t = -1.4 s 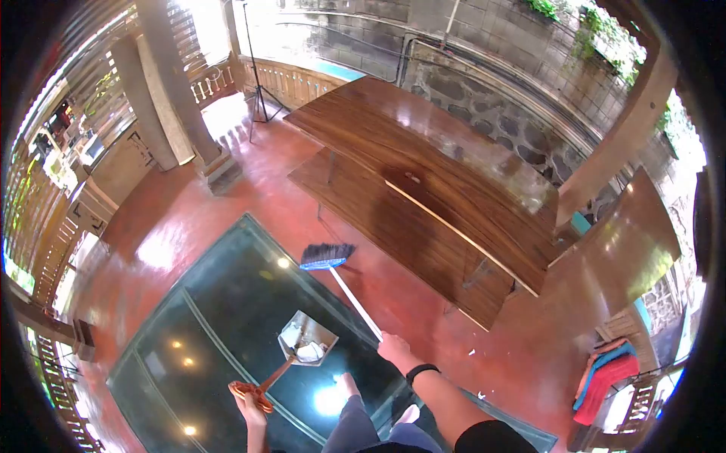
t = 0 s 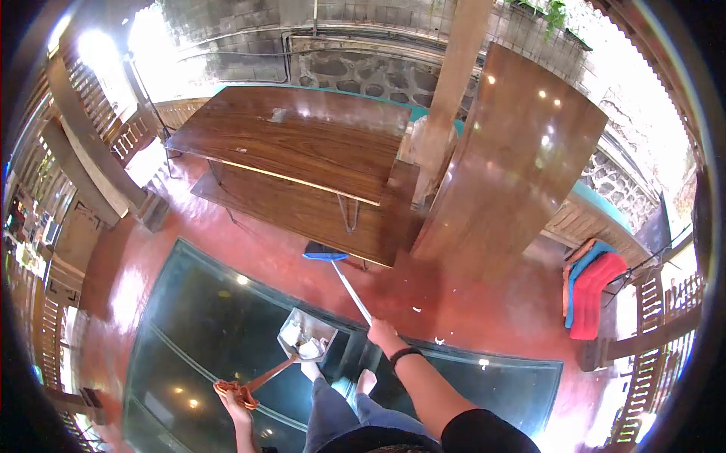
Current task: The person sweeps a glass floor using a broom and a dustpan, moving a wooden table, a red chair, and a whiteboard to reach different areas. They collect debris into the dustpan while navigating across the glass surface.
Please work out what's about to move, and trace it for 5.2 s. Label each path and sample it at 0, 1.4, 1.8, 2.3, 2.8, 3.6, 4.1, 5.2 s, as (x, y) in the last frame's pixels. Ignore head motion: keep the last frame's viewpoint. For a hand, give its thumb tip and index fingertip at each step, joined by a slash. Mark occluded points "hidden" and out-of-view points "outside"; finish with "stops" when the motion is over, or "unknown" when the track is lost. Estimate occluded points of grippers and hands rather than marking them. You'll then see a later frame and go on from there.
blue broom with silver handle: (344, 280) (418, 364) (440, 406) (454, 323) (497, 378) (503, 335) (518, 390) (485, 448)
gray dustpan with long orange handle: (304, 340) (340, 402) (357, 411) (420, 401) (452, 404) (461, 401) (474, 401) (456, 430)
left hand: (228, 387)/(222, 381) (277, 407)/(273, 400) (311, 418)/(309, 410) (363, 440)/(357, 433) (404, 433)/(399, 425) (424, 427)/(418, 421) (452, 413)/(444, 409) (475, 397)/(464, 394)
right hand: (373, 326)/(375, 322) (447, 434)/(450, 424) outside (470, 370)/(472, 363) (530, 434)/(530, 423) (518, 388)/(518, 380) outside/(545, 444) outside

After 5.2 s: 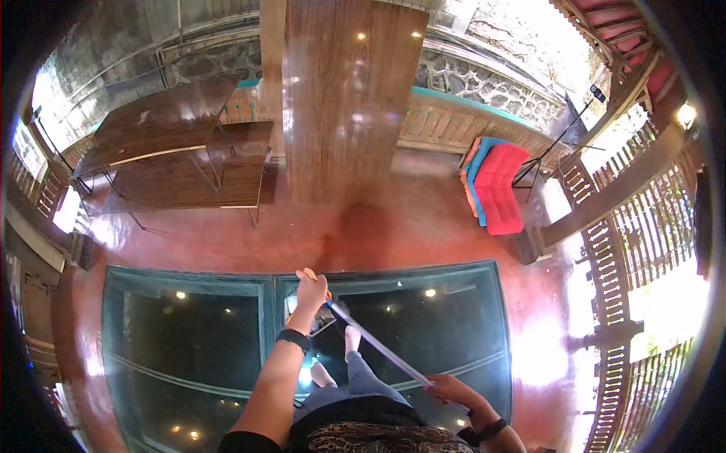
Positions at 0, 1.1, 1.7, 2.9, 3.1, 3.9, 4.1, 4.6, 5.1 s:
blue broom with silver handle: (372, 340) (407, 345) (418, 358) (361, 379) (370, 370) (343, 352) (350, 392) (376, 392) (355, 449)
gray dustpan with long orange handle: (318, 318) (331, 329) (316, 345) (302, 367) (295, 368) (307, 440) (313, 450) outside outside
left hand: (319, 276)/(308, 276) (332, 287)/(323, 284) (309, 311)/(295, 303) (279, 321)/(267, 323) (254, 351)/(243, 351) outside outside outside outside
right hand: (427, 391)/(424, 383) (459, 403)/(455, 402) (426, 410)/(428, 408) (412, 403)/(404, 395) (446, 400)/(438, 388) (396, 384)/(396, 376) (428, 408)/(421, 399) (438, 421)/(439, 413) outside

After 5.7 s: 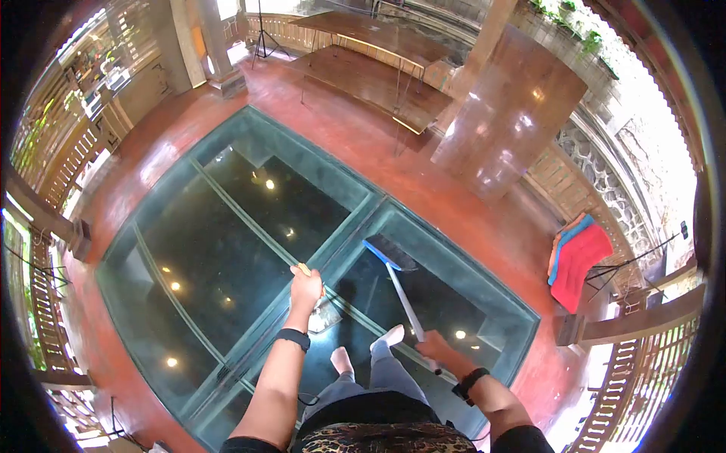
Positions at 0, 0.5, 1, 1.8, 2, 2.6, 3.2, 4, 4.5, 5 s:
blue broom with silver handle: (398, 288) (367, 333) (406, 266) (351, 322) (389, 349) (470, 330) (445, 388) (431, 388) (444, 376) (449, 361)
gray dustpan with long orange handle: (323, 317) (318, 318) (295, 318) (286, 365) (303, 377) (390, 394) (410, 394) (407, 400) (391, 400) (360, 405)
left hand: (314, 270)/(289, 266) (312, 267)/(295, 266) (233, 346)/(228, 343) (235, 386)/(230, 383) (252, 403)/(248, 398) (351, 410)/(341, 403) (400, 371)/(381, 369) (408, 362)/(392, 364) (383, 370)/(365, 366) (343, 372)/(321, 368)
right hand: (418, 347)/(421, 348) (433, 377)/(431, 380) (417, 312)/(423, 311) (417, 366)/(417, 359) (464, 388)/(462, 381) (511, 381)/(512, 375) (486, 426)/(484, 424) (467, 433)/(466, 426) (477, 435)/(476, 426) (457, 413)/(461, 410)

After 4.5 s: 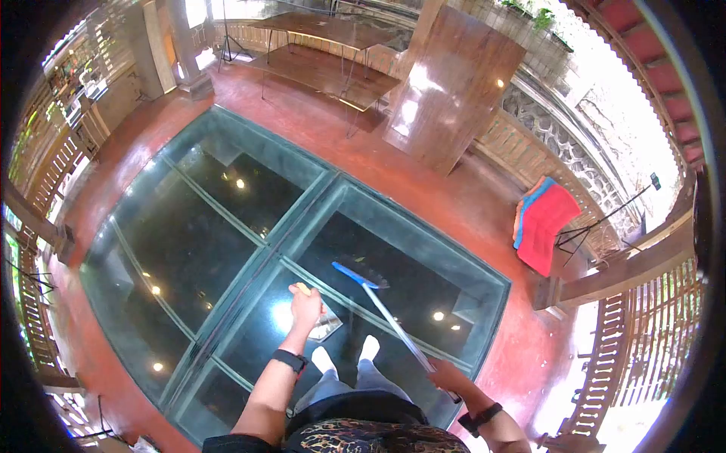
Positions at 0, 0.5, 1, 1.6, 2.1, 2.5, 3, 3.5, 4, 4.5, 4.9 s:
blue broom with silver handle: (380, 306) (388, 294) (335, 342) (387, 289) (409, 234) (352, 192) (351, 256) (435, 311) (470, 266) (438, 206) (471, 243)
gray dustpan with long orange handle: (323, 325) (290, 327) (286, 330) (274, 324) (296, 290) (318, 265) (359, 312) (409, 364) (440, 310) (454, 267) (452, 265)
left hand: (310, 290)/(294, 288) (269, 286)/(253, 287) (273, 279)/(256, 281) (235, 328)/(229, 324) (247, 340)/(242, 338) (288, 346)/(281, 347) (339, 390)/(331, 393) (379, 408)/(374, 408) (411, 357)/(405, 357) (442, 326)/(436, 327) (438, 315)/(432, 318)
right hand: (429, 375)/(428, 365) (405, 352)/(410, 350) (394, 378)/(392, 380) (425, 352)/(423, 350) (405, 259)/(406, 263) (381, 221)/(383, 222) (418, 271)/(414, 266) (512, 321)/(505, 314) (533, 298)/(528, 294) (468, 240)/(465, 238) (525, 265)/(519, 263)

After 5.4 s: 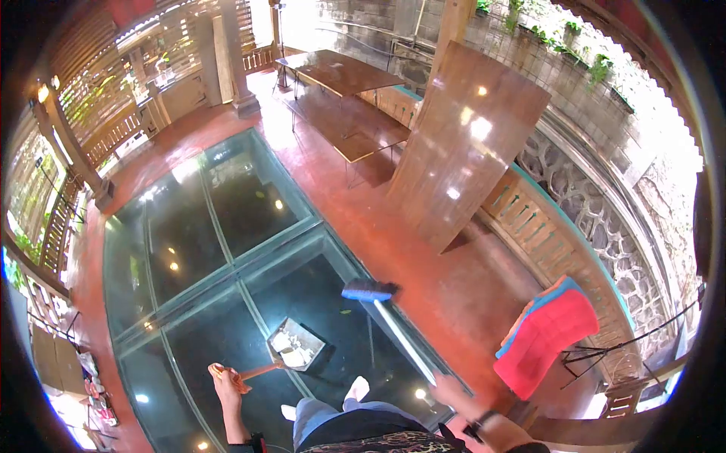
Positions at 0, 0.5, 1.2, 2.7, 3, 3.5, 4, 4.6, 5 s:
blue broom with silver handle: (388, 318) (385, 325) (438, 384) (529, 314) (507, 351) (523, 364) (460, 394) (471, 413) (470, 419)
gray dustpan with long orange handle: (293, 347) (312, 381) (365, 413) (495, 338) (491, 351) (474, 368) (419, 401) (395, 431) (434, 448)
left hand: (226, 371)/(223, 366) (242, 401)/(236, 396) (296, 430)/(292, 422) (455, 369)/(448, 363) (456, 366)/(450, 360) (426, 374)/(422, 367) (348, 402)/(347, 390) (337, 426)/(337, 416) (368, 450)/(366, 438)
right hand: (431, 385)/(435, 376) (413, 384)/(415, 379) outside/(470, 441) (524, 361)/(525, 361) (525, 415)/(522, 411) (529, 429)/(528, 423) outside outside outside

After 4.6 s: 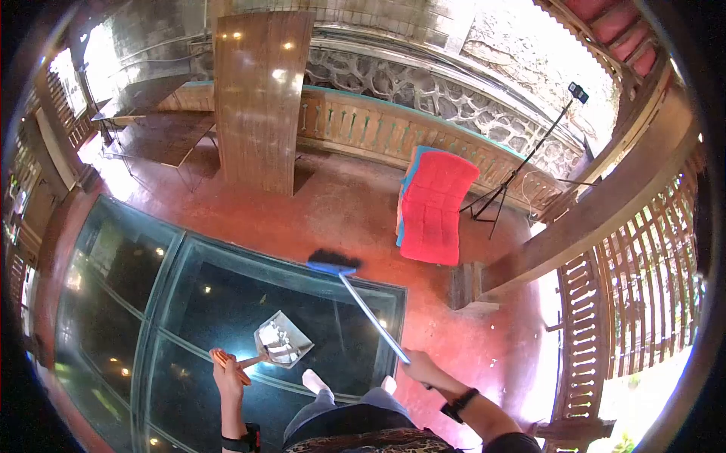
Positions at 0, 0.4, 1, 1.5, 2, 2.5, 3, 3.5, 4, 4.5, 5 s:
blue broom with silver handle: (356, 297) (377, 305) (448, 357) (440, 293) (477, 318) (441, 383) (444, 334) (402, 338) (423, 377) (435, 381) (385, 396)
gray dustpan with long orange handle: (281, 342) (327, 340) (390, 341) (429, 343) (431, 358) (392, 383) (332, 409) (322, 407) (345, 407) (328, 402) (315, 416)
left hand: (230, 360)/(225, 352) (263, 368)/(255, 357) (333, 365)/(323, 354) (372, 378)/(361, 370) (377, 381)/(368, 373) (343, 390)/(337, 385) (291, 427)/(285, 422) (290, 424)/(283, 420) (324, 409)/(315, 402) (320, 401)/(303, 392) (300, 385)/(285, 380)
right hand: (402, 363)/(402, 357) (418, 364)/(420, 358) (500, 406)/(494, 395) (468, 337)/(466, 332) (487, 370)/(488, 364) (480, 433)/(475, 422) (440, 378)/(441, 377) (421, 401)/(424, 392) (466, 444)/(465, 432) (440, 425)/(443, 427) (449, 428)/(449, 429)

